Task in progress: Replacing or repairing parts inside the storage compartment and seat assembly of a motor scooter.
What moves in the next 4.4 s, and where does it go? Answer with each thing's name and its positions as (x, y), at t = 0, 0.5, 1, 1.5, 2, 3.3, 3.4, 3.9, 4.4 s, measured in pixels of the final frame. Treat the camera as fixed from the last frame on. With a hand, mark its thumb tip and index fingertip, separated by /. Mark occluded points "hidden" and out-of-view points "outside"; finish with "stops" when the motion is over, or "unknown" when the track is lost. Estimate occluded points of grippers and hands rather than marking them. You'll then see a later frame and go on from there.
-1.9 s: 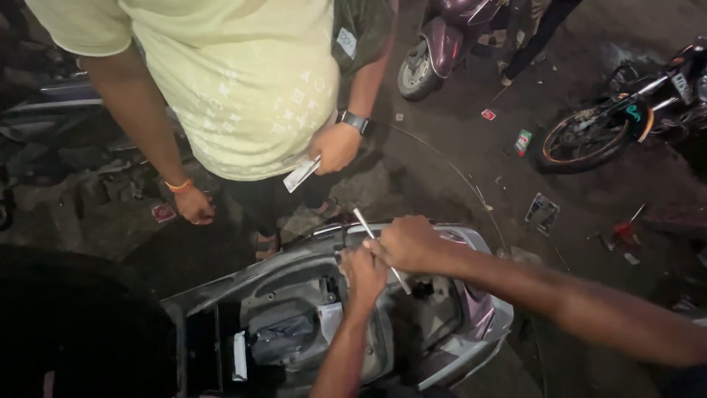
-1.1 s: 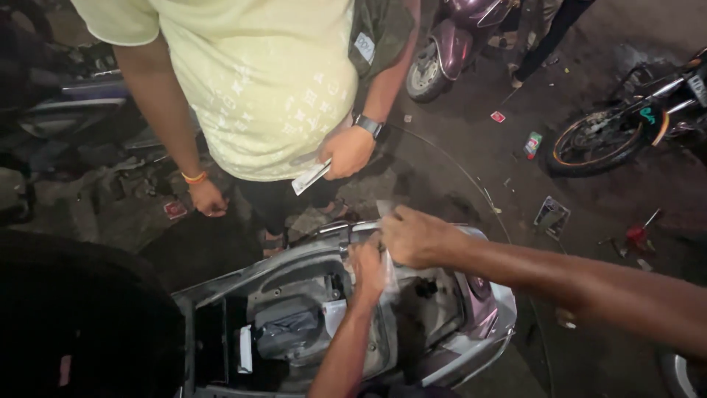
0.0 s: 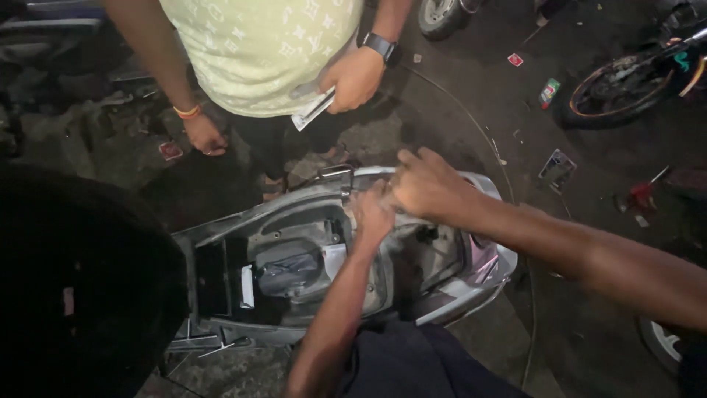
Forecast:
T-handle socket wrench: (389, 190) (391, 203) (392, 189) (380, 172) (397, 186) (363, 204) (365, 198) (372, 192) hidden
left hand: (391, 194)/(391, 186) (391, 198)/(394, 192) (391, 194)/(390, 186) (395, 183)/(389, 168) (402, 163)/(409, 169) (361, 196)/(364, 202) (362, 182)/(365, 184) (366, 178)/(370, 178) (263, 308)/(251, 300)
right hand: (392, 199)/(391, 177) (391, 199)/(395, 195) (394, 192)/(402, 178) (393, 184)/(407, 175) (382, 206)/(387, 207) (366, 208)/(372, 189) (366, 203)/(375, 187) (376, 204)/(381, 187) (263, 256)/(262, 249)

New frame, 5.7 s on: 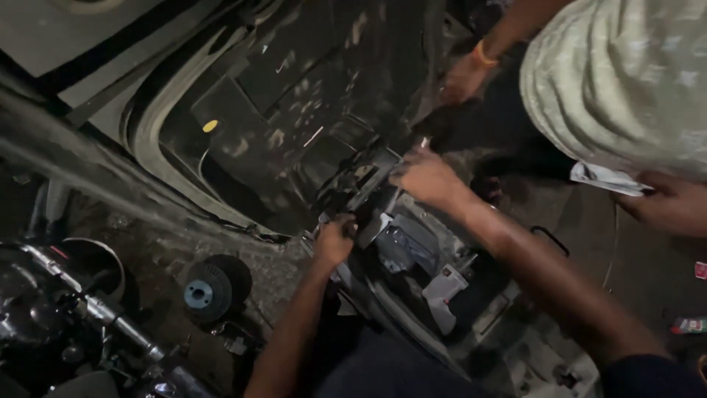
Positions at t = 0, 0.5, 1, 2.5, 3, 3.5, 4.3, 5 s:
T-handle socket wrench: (393, 197) (387, 201) (392, 203) (401, 207) (406, 206) (416, 223) (403, 213) (409, 187)
left hand: (354, 228)/(351, 216) (373, 220)/(371, 196) (391, 212)/(393, 199) (399, 218)/(399, 205) (395, 217)/(398, 203) (414, 225)/(415, 210) (407, 219)/(409, 204) (432, 175)/(436, 180)
right hand: (409, 186)/(397, 182) (398, 209)/(400, 204) (373, 246)/(378, 231) (409, 227)/(421, 220) (406, 223)/(427, 218) (423, 253)/(440, 237) (411, 219)/(415, 200) (419, 200)/(417, 189)

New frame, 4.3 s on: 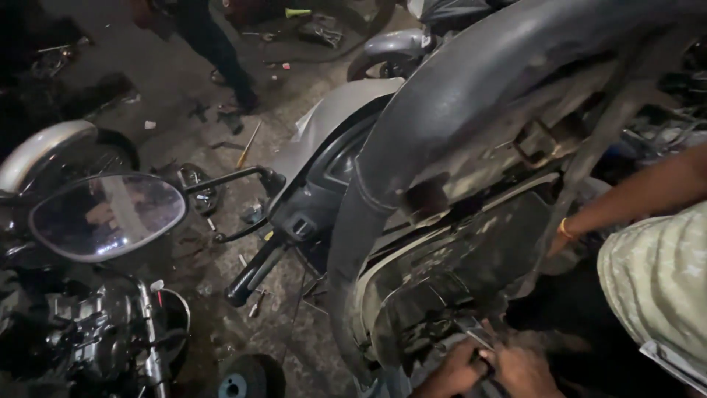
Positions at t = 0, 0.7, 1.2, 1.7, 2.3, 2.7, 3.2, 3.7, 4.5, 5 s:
T-handle socket wrench: (482, 345) (491, 320) (485, 336) (468, 326) (452, 333) (448, 335) (426, 331) (457, 343) (457, 329) (448, 332)
left hand: (487, 353)/(492, 339) (526, 320)/(527, 325) (410, 322)/(417, 303) (415, 298)/(414, 294) (416, 316)/(416, 298) (429, 309)/(431, 300) (446, 357)/(446, 345) (453, 348)/(451, 331) (455, 350)/(450, 348) (466, 363)/(458, 358)
right hand: (489, 354)/(496, 336) (495, 335)/(493, 323) (485, 346)/(489, 352) (483, 338)/(485, 344) (471, 348)/(470, 344) (461, 339)/(453, 326) (433, 345)/(440, 322) (468, 353)/(451, 324) (468, 362)/(469, 353) (463, 347)/(468, 349)

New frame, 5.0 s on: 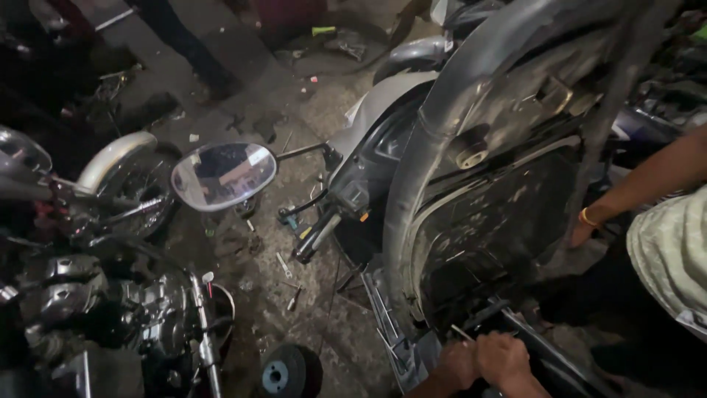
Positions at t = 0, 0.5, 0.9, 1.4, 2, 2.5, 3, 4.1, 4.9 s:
T-handle socket wrench: (466, 337) (467, 343) (474, 317) (511, 328) outside outside (520, 319) (505, 333) (507, 302)
left hand: (486, 369)/(478, 364) (475, 365)/(471, 360) (484, 312)/(489, 327) (450, 319)/(453, 320) (461, 354)/(454, 348) (457, 344)/(461, 333) (440, 380)/(434, 356) (481, 359)/(468, 341) (513, 295)/(503, 304)
right hand: (482, 352)/(487, 353) (476, 352)/(473, 344) (477, 329)/(472, 322) (511, 339)/(509, 346) outside outside (524, 325)/(527, 344) (520, 336)/(524, 346) (503, 310)/(500, 313)

